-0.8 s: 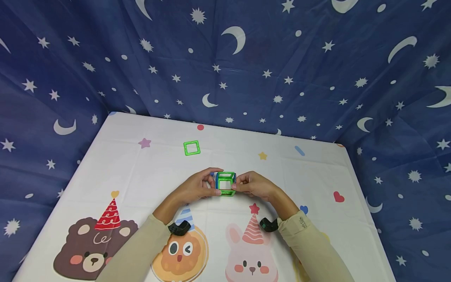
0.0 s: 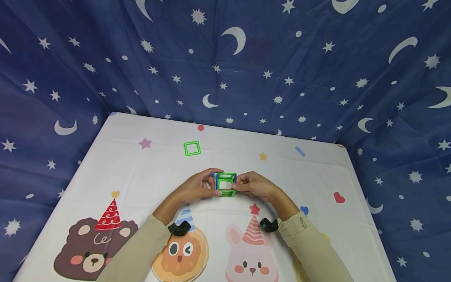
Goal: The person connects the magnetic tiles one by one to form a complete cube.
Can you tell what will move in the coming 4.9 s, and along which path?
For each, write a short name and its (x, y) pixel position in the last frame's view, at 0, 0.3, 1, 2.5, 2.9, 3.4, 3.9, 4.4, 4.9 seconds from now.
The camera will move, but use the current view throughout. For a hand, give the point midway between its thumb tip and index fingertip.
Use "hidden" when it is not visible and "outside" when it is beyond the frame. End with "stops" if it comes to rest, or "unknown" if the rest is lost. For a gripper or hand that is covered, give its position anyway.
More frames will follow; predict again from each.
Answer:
right hand: (235, 189) (235, 187) (234, 185) (234, 177) (233, 177) (233, 175) (227, 156) (203, 141) (196, 146)

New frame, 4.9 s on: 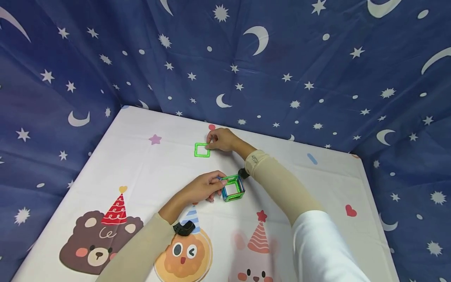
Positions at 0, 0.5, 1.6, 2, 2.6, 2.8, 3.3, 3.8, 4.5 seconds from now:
green square magnetic tile: (202, 150) (223, 154) (241, 176) (236, 181) (235, 184) (235, 184) (234, 186) (232, 184) (230, 185)
right hand: (207, 146) (230, 154) (249, 179) (244, 184) (244, 186) (244, 186) (246, 181) (235, 188) (234, 193)

